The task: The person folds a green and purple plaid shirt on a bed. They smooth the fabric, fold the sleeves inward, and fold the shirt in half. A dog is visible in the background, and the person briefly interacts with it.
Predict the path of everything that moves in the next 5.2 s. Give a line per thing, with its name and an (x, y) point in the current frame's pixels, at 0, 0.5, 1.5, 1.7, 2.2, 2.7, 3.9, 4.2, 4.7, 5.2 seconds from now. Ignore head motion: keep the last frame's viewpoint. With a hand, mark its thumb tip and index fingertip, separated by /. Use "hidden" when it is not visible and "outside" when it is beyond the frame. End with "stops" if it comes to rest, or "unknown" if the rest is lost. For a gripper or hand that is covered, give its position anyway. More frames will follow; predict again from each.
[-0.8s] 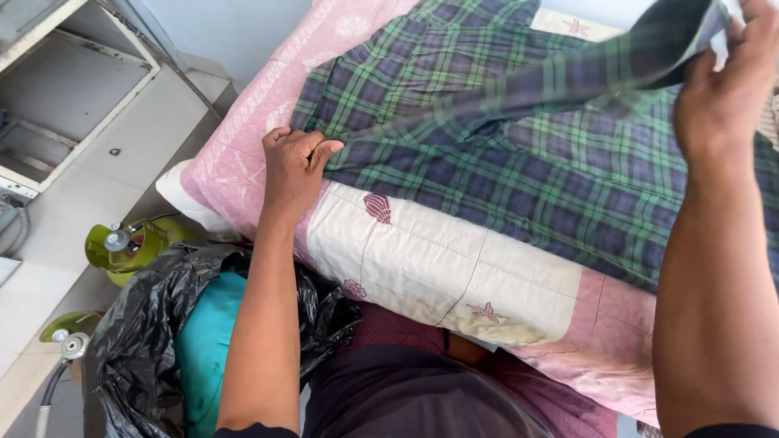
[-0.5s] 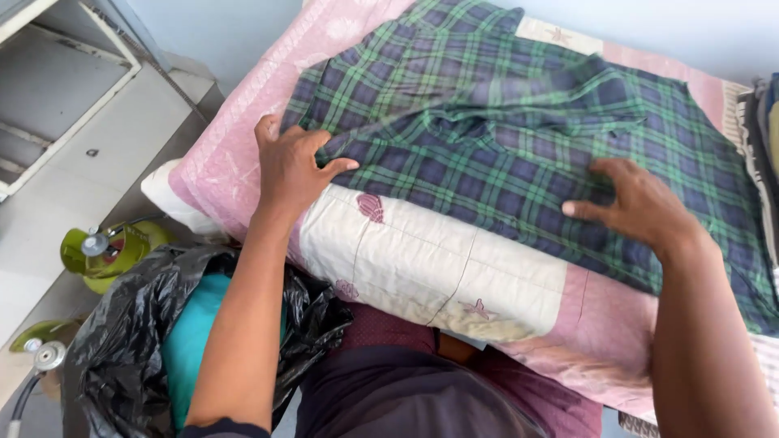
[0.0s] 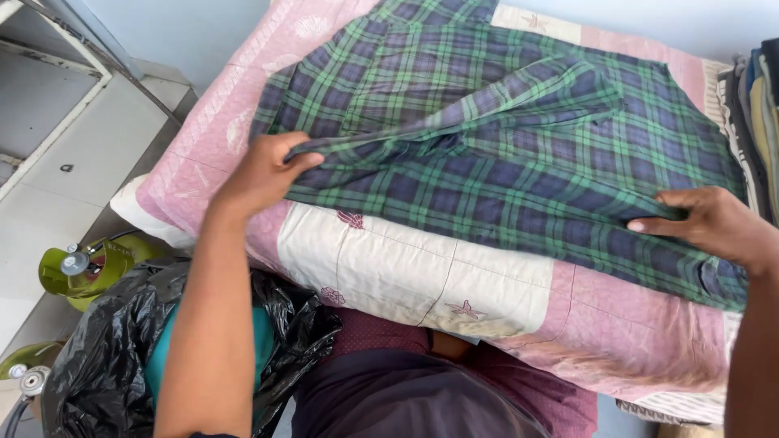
green and purple plaid shirt: (487, 128) (486, 138) (475, 125) (477, 119) (478, 122) (481, 130) (494, 130) (478, 130) (459, 126) (474, 128)
left hand: (324, 155)/(314, 150) (331, 161)/(300, 166) (523, 199)/(513, 176) (524, 178)/(508, 171) (492, 162)/(476, 157) (528, 197)/(521, 174) (422, 145)/(399, 94) (341, 133)/(326, 124) (332, 118)/(320, 122) (354, 125)/(333, 114)
right hand: (639, 231)/(657, 211) (684, 249)/(690, 215) (682, 219)/(695, 221) (679, 220)/(693, 223) (713, 206)/(725, 213) (747, 277)/(761, 296) (666, 191)/(677, 180) (553, 115)/(551, 74) (528, 53)/(545, 40) (582, 36)/(599, 22)

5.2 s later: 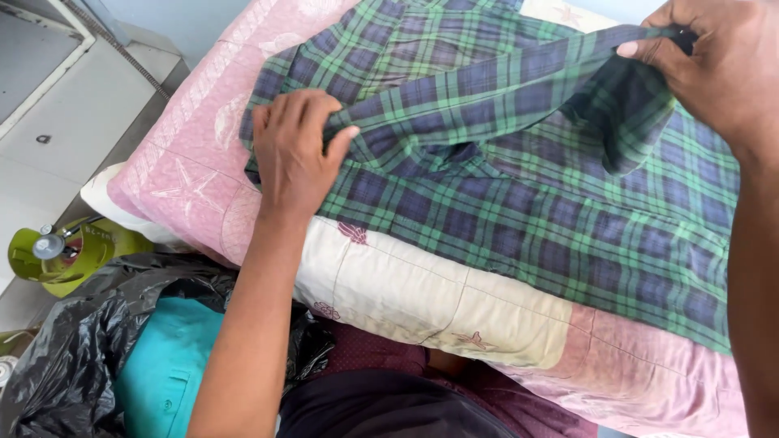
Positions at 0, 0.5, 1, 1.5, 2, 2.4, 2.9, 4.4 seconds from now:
green and purple plaid shirt: (499, 146) (511, 140) (501, 141) (497, 149) (505, 147) (499, 153) (496, 149) (512, 157)
left hand: (361, 132)/(336, 118) (466, 189)/(456, 146) (408, 190)/(399, 170) (322, 166)/(318, 115) (326, 163)/(332, 135) (299, 172)/(291, 144) (282, 181)/(281, 153) (304, 171)/(326, 171)
right hand: (636, 46)/(658, 31) (604, 93)/(608, 77) (603, 229)/(602, 215) (607, 273)/(587, 230) (635, 296)/(643, 263) (652, 273)/(648, 245) (648, 301)/(655, 255) (741, 307)/(739, 286)

